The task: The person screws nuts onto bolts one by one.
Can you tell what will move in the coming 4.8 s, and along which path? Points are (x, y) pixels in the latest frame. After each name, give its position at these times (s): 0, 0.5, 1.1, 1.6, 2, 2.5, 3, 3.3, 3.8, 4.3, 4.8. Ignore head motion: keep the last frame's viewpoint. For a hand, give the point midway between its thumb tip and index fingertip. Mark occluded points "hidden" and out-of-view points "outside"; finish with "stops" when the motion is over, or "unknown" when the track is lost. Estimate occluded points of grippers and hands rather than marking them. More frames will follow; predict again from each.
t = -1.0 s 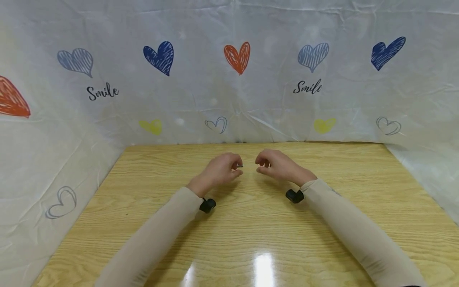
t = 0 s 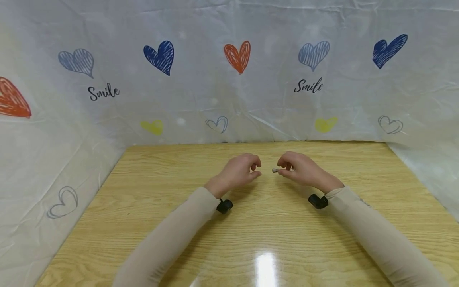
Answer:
silver metal bolt: (277, 171) (277, 171) (277, 171) (277, 171) (277, 170) (278, 171) (277, 172) (274, 169) (269, 170) (267, 171) (263, 171)
small metal nut: hidden hidden (288, 170) (288, 170) (288, 169) (288, 170) (287, 169) (287, 168) (284, 168) (280, 169) (278, 170)
left hand: (246, 170) (252, 170) (257, 170) (257, 168) (258, 168) (260, 172) (258, 171) (255, 169) (251, 170) (251, 172) (246, 173)

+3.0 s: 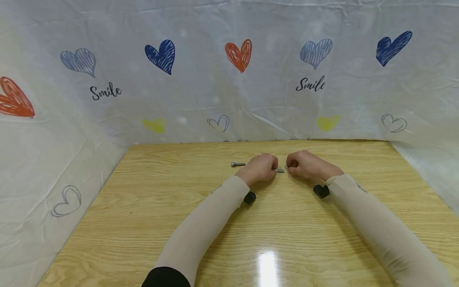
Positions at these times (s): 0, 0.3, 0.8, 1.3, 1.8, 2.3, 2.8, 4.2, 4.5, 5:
silver metal bolt: (279, 171) (276, 168) (271, 169) (269, 170) (264, 171) (257, 173) stops
small metal nut: (288, 168) (289, 167) (286, 167) (282, 168) (279, 169) (275, 168) (269, 169) (262, 170) stops
left hand: (260, 170) (257, 168) (253, 169) (252, 171) (247, 172) (241, 174) stops
right hand: (273, 168) (273, 166) (271, 167) (267, 168) (265, 169) (260, 169) (254, 169) (247, 170) stops

